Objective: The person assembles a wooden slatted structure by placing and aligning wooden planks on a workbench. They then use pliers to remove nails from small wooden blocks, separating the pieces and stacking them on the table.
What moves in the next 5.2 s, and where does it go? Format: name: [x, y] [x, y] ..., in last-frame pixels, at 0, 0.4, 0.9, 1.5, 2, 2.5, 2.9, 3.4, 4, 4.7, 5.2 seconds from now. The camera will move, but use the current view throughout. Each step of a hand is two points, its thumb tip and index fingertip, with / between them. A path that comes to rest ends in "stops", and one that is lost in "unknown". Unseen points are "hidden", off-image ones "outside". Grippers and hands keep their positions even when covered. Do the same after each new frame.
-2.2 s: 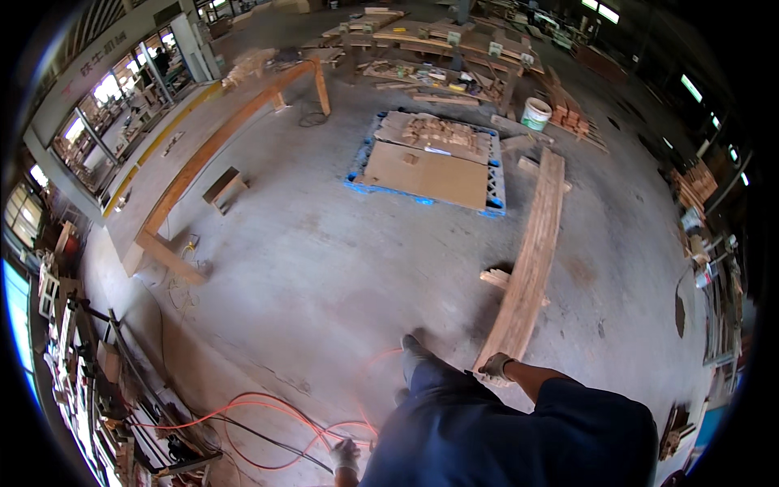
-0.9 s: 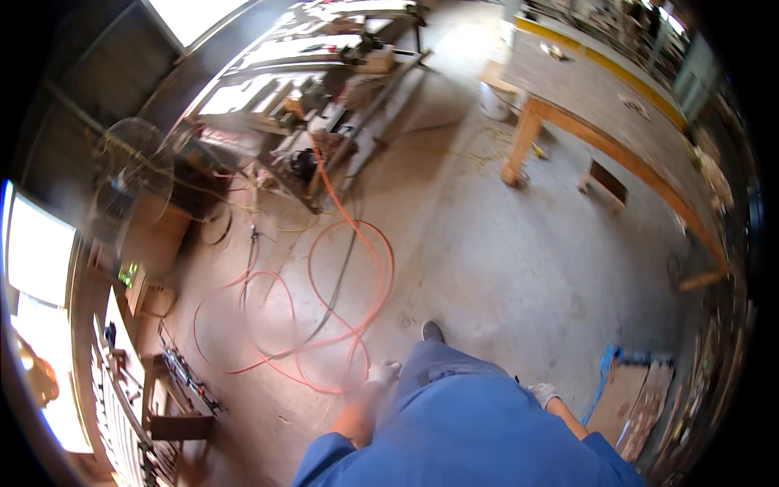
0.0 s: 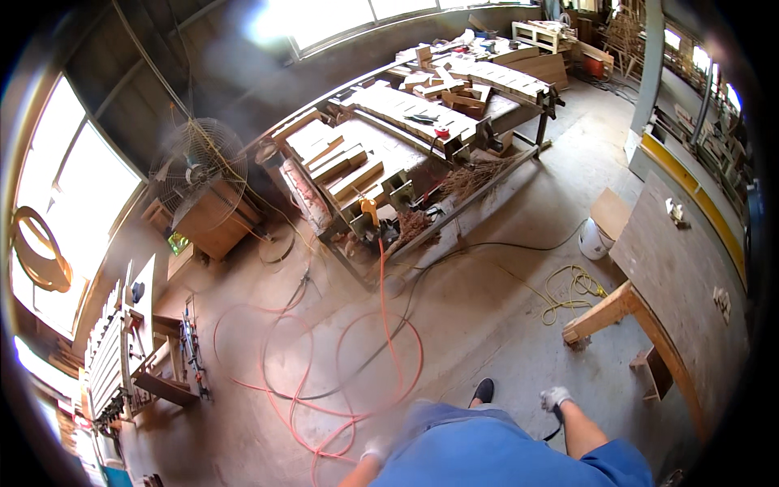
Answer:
dark-handled pliers: [420, 119] [420, 119] [420, 119] [420, 119] [420, 119] [420, 119] [420, 119] [427, 119] [453, 123] stops
red tape measure: [442, 131] [442, 131] [442, 131] [442, 131] [442, 131] [442, 131] [442, 131] [442, 131] [438, 132] [410, 164] [390, 142]
left hand: [390, 444]/[392, 442] [404, 405]/[403, 408] [406, 322]/[406, 325] [409, 248]/[408, 249] [378, 173]/[368, 169] [357, 162]/[339, 157] [354, 165]/[338, 160] [351, 171]/[336, 163] [352, 170]/[336, 163] [360, 164]/[341, 160] [360, 162]/[342, 160]
right hand: [540, 402]/[540, 404] [533, 334]/[534, 338] [530, 307]/[531, 314] [457, 177]/[456, 164] [452, 175]/[446, 155] [448, 170]/[449, 154] [432, 136]/[436, 127] [436, 131]/[440, 124] [444, 148]/[443, 135] [410, 168]/[411, 173] [406, 169]/[407, 172]

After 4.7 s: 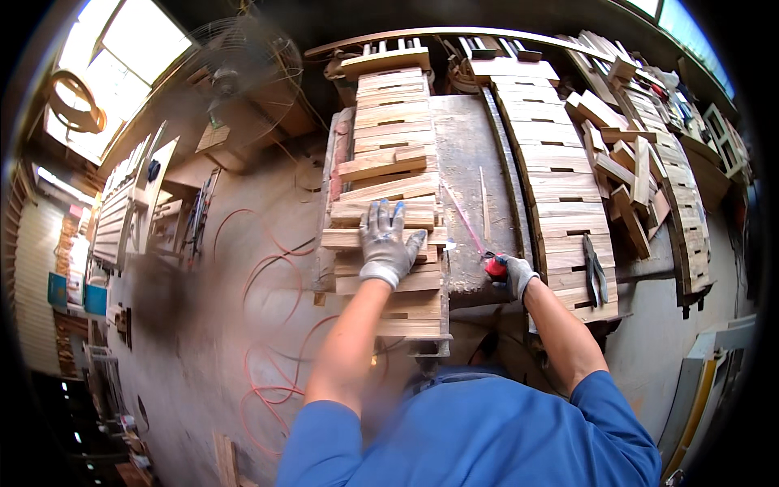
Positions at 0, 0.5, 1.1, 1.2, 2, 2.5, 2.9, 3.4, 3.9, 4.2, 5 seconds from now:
red tape measure: [495, 267] [498, 200] stops
notched wooden block: [641, 173] [641, 173] [641, 173] [641, 173] [641, 173] [641, 173] [641, 173] [641, 173] [643, 173] [621, 183] [441, 295]
left hand: [421, 233]/[399, 203] [422, 231]/[400, 203] [436, 254]/[424, 225] [461, 284]/[462, 259] [482, 324]/[487, 313] [487, 336]/[495, 323] [471, 279]/[472, 252] [419, 220]/[400, 194] [412, 219]/[395, 193] [412, 213]/[397, 188] [439, 281]/[442, 259]
right hand: [496, 255]/[493, 259] [486, 267]/[485, 268] [499, 310]/[503, 298] [491, 314]/[496, 298] [462, 320]/[470, 318] [465, 323]/[471, 320] [549, 287]/[551, 278] [629, 223]/[647, 220] [627, 190]/[638, 200] [618, 220]/[608, 217] [583, 288]/[601, 276]

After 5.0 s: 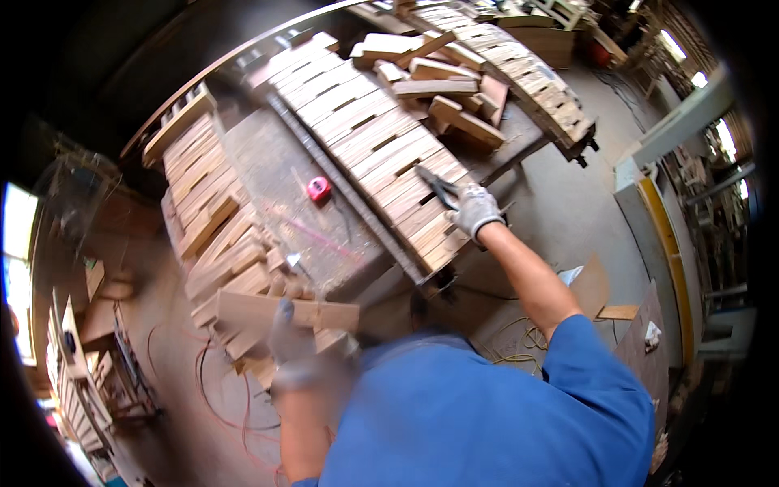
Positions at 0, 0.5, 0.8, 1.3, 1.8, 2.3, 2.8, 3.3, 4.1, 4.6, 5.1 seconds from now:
dark-handled pliers: [439, 187] [418, 206] [363, 292] [357, 304] [361, 307] [365, 310] [352, 315] [350, 313] [351, 309] [359, 314] [363, 321]
notched wooden block: [288, 314] [267, 308] [265, 302] [273, 298] [330, 313] [245, 323] [244, 325] [244, 320] [246, 317] [241, 319] [224, 328]
left hand: [287, 300]/[284, 278] [271, 300]/[268, 285] [286, 296]/[273, 283] [314, 302]/[289, 287] [364, 314]/[331, 278] [233, 304]/[246, 300] [207, 317]/[228, 305] [207, 310]/[232, 303] [207, 306]/[235, 298] [207, 308]/[232, 291] [265, 304]/[232, 279]
right hand: [451, 213]/[464, 191] [440, 223]/[422, 229] [389, 310]/[391, 309] [388, 317]/[381, 307] [396, 325]/[399, 311] [390, 331]/[388, 322] [376, 333]/[365, 314] [373, 331]/[358, 311] [376, 325]/[364, 302] [382, 328]/[379, 313] [381, 335]/[381, 322]

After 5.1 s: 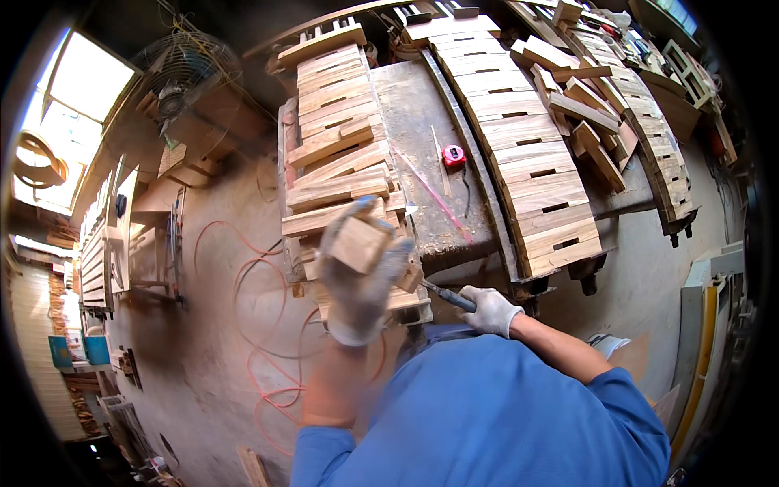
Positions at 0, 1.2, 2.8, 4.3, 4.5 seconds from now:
dark-handled pliers: [449, 296] [454, 288] hidden [484, 289] [484, 290]
notched wooden block: [360, 245] [348, 256] [430, 270] [332, 258] [331, 250]
left hand: [399, 239]/[374, 202] [268, 225]/[285, 211] [514, 298]/[523, 267] [269, 255]/[291, 245] [278, 244]/[286, 239]
right hand: [459, 316]/[463, 303] [467, 313]/[462, 290] [471, 297]/[471, 291] [484, 315]/[493, 315] [485, 315]/[492, 314]

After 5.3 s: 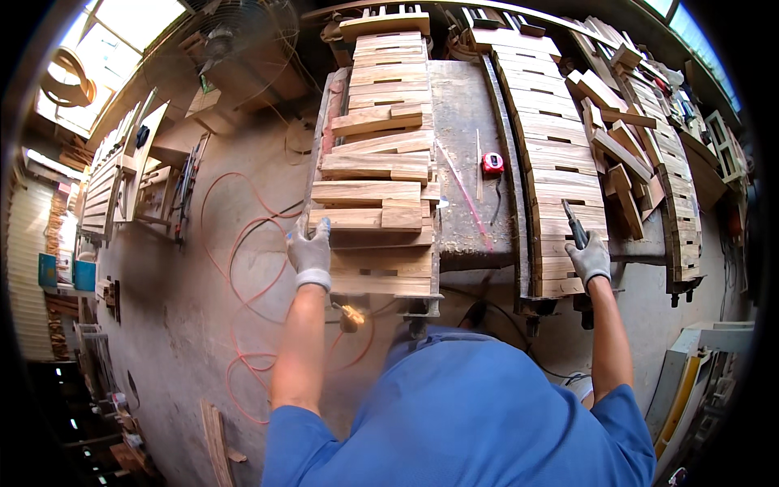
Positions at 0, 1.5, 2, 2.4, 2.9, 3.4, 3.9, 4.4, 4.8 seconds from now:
notched wooden block: [366, 218] [328, 228] stops
left hand: [323, 221]/[304, 218] [395, 382]/[394, 384] [418, 402]/[417, 402] [407, 416]/[410, 413] [427, 419]/[429, 417] [402, 422]/[408, 422] [408, 425]/[416, 422] stops
right hand: [570, 249]/[586, 240] [376, 219]/[355, 178] [373, 208]/[351, 169] [380, 174]/[366, 137] [376, 159]/[365, 125] [376, 159]/[366, 125] [374, 155]/[363, 122] [382, 162]/[368, 127] [381, 168]/[368, 131]

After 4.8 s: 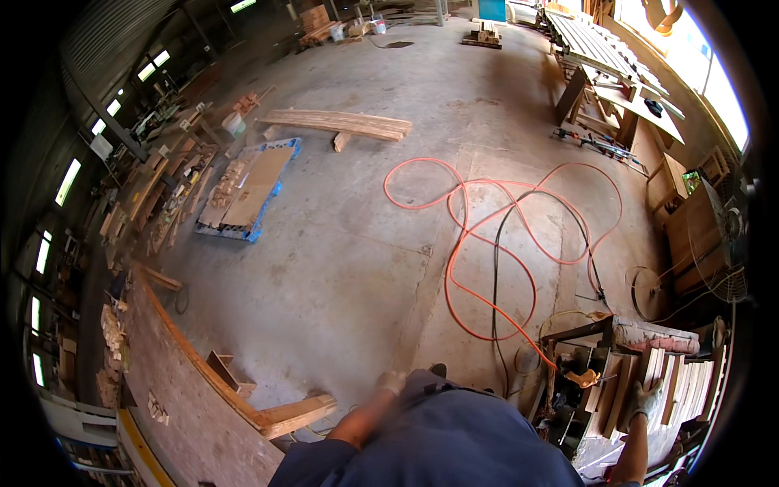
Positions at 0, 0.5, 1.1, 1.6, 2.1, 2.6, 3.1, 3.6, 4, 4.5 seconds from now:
left hand: [405, 373]/[400, 377] [403, 378]/[404, 377] [412, 374]/[406, 377] [415, 374]/[404, 379] [410, 374]/[403, 382] [410, 374]/[402, 382] [411, 374]/[403, 382] [401, 378]/[394, 381] [401, 383]/[394, 379] [456, 375]/[448, 369]

